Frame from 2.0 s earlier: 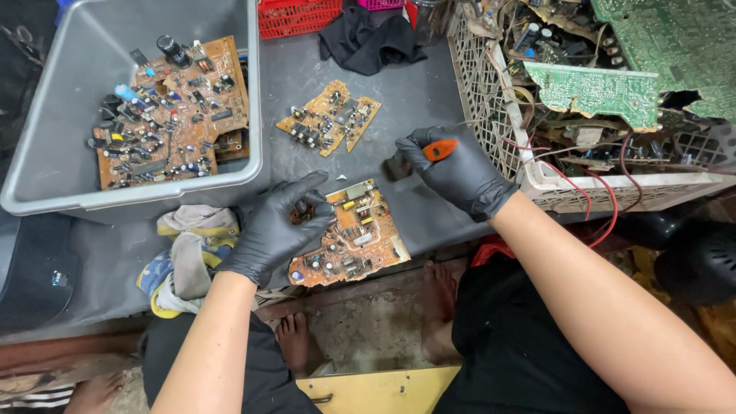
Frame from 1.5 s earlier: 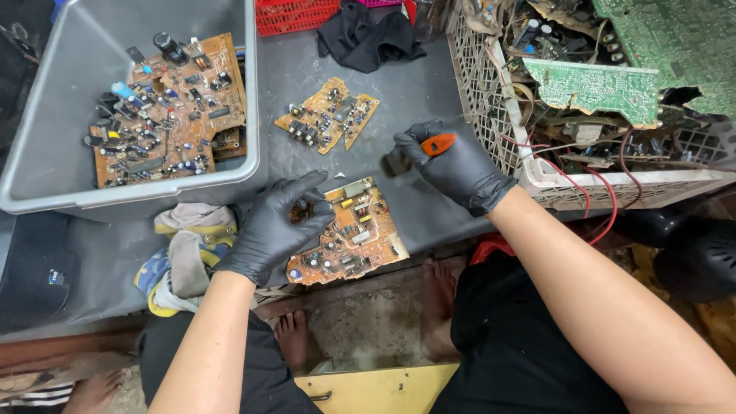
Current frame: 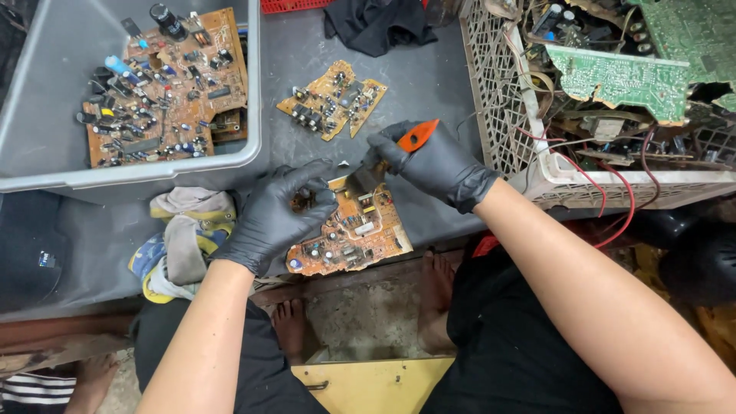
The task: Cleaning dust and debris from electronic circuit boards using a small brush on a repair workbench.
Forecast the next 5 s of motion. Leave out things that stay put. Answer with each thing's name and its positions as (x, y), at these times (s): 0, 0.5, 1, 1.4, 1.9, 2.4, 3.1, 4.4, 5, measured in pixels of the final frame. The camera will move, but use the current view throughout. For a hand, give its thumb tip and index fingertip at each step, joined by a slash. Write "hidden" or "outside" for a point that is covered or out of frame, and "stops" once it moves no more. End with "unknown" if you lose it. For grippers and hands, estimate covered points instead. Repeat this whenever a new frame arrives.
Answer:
orange-handled paintbrush: (390, 158) (391, 150) (390, 140) (387, 152) (387, 153) (386, 153) (407, 163) (396, 169) (399, 171)
right hand: (368, 132)/(375, 143) (369, 128)/(372, 147) (367, 120)/(366, 141) (374, 125)/(375, 147) (365, 124)/(366, 145) (359, 139)/(362, 158) (374, 148)/(380, 166) (374, 146)/(380, 161) (378, 149)/(384, 166)

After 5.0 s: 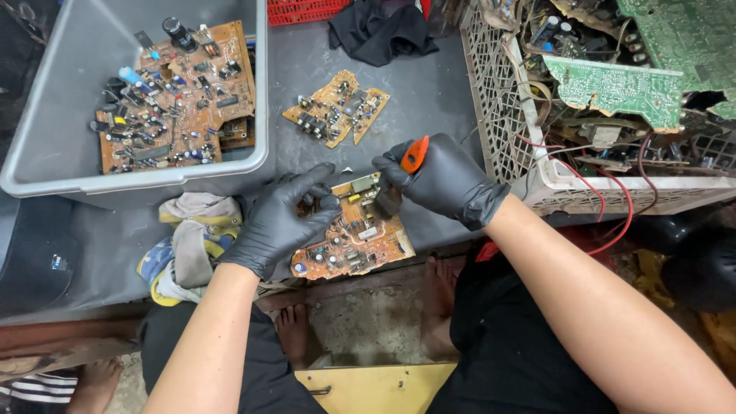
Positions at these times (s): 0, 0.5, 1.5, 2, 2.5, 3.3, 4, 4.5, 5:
orange-handled paintbrush: (400, 176) (401, 169) (374, 203) (402, 188) (415, 208) (397, 215) (382, 207) (384, 202) (388, 198)
right hand: (380, 154)/(386, 171) (380, 149)/(385, 162) (352, 195)/(366, 210) (377, 179)/(382, 190) (385, 205)/(391, 210) (373, 216)/(377, 223) (363, 194)/(370, 212) (361, 188)/(367, 208) (359, 195)/(363, 207)

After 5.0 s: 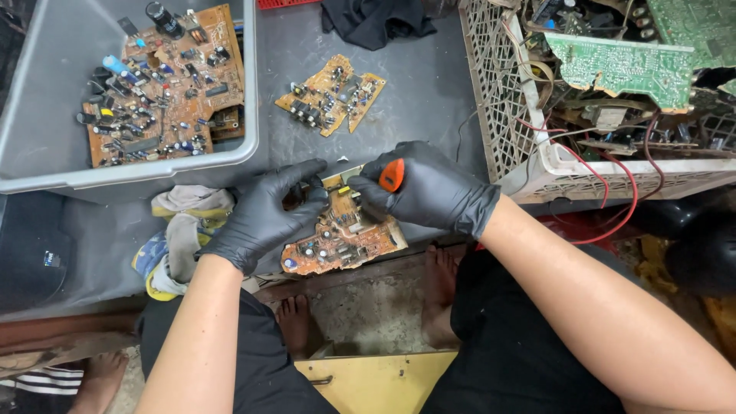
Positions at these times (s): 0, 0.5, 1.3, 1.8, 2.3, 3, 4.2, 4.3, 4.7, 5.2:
orange-handled paintbrush: (383, 191) (383, 195) (386, 195) (381, 198) (378, 202) (419, 150) (406, 128) stops
left hand: (328, 202)/(331, 170) (327, 203)/(330, 171) (328, 193)/(330, 166) (332, 188)/(335, 165) (331, 185)/(334, 163) (350, 215)/(347, 201) (348, 224)/(340, 229) (347, 223)/(339, 229) (332, 216)/(338, 206) (333, 189)/(332, 176)
right hand: (353, 188)/(358, 200) (353, 190)/(365, 208) (362, 192)/(371, 206) (353, 193)/(360, 203) (350, 196)/(359, 211) (392, 147)/(398, 144) (365, 231)/(372, 221) (366, 230)/(373, 223) (364, 234)/(365, 222) (352, 230)/(353, 223)

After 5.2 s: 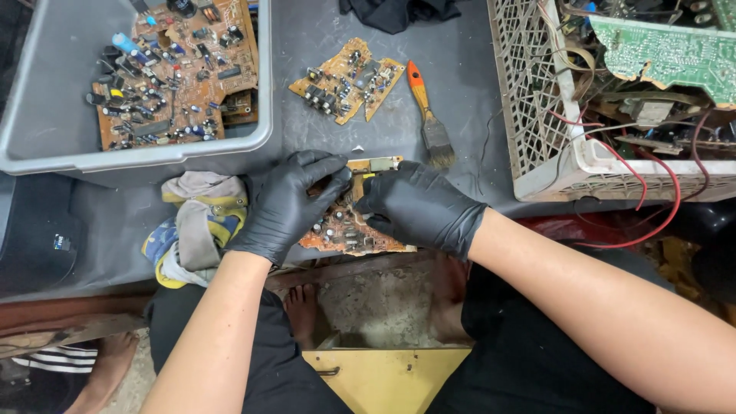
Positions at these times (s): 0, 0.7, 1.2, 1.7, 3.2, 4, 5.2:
orange-handled paintbrush: (428, 114) (428, 114) (428, 114) (426, 111) (416, 177) (416, 184) (414, 183)
left hand: (347, 176)/(347, 162) (344, 177)/(352, 165) (342, 177)/(348, 163) (330, 178)/(339, 161) (340, 179)/(349, 162) (341, 179)/(351, 165) (348, 184)/(351, 171)
right hand: (366, 220)/(367, 212) (367, 218)/(367, 211) (370, 180)/(369, 169) (415, 131)/(434, 115) (401, 178)/(385, 176) (399, 183)/(392, 190) (392, 179)/(403, 184)

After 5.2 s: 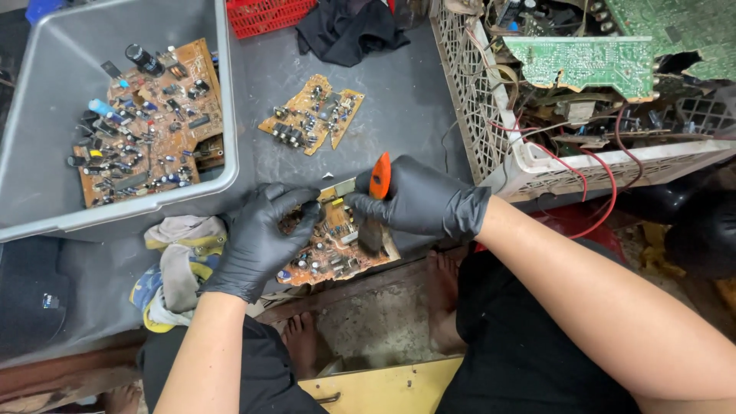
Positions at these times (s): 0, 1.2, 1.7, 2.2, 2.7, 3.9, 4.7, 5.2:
orange-handled paintbrush: (375, 202) (386, 156) (388, 149) (388, 149) (390, 154) (396, 97) (372, 122) (394, 119)
broken brown circuit board with green underside: (332, 235) (332, 234) (332, 232) (333, 232) (341, 228) (313, 196) (313, 190) (313, 188)
left hand: (317, 211)/(318, 198) (313, 212)/(318, 198) (314, 210)/(319, 197) (315, 212)/(318, 198) (369, 280)/(358, 228) (296, 220)/(260, 152) (284, 185)/(278, 160) (288, 185)/(280, 160)
right hand: (355, 201)/(367, 204) (396, 184)/(380, 173) (391, 267)/(392, 250) (385, 252)/(382, 233) (403, 187)/(378, 167) (392, 101)/(386, 86) (391, 114)/(379, 110) (394, 108)/(383, 110)

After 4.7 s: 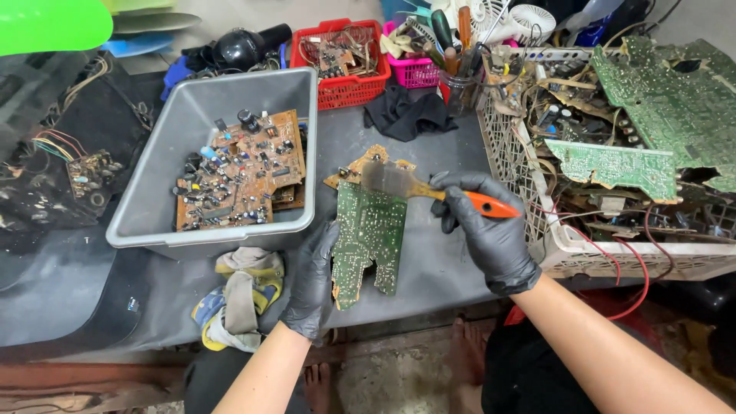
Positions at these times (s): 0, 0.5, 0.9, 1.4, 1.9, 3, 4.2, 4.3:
orange-handled paintbrush: (437, 192) (450, 191) (442, 197) (427, 192) (432, 192) (440, 195) (436, 203) (418, 201)
left hand: (345, 232)/(342, 211) (348, 232)/(342, 211) (349, 235)/(335, 210) (315, 211)/(315, 196) (309, 213)/(318, 200) (308, 239)/(321, 223) (329, 229)/(345, 211) (327, 229)/(342, 211)
right hand: (449, 187)/(439, 183) (448, 182)/(438, 182) (441, 184)/(437, 183) (421, 184)/(413, 185) (425, 183)/(415, 176) (439, 182)/(432, 191) (432, 182)/(429, 195) (420, 182)/(410, 194)

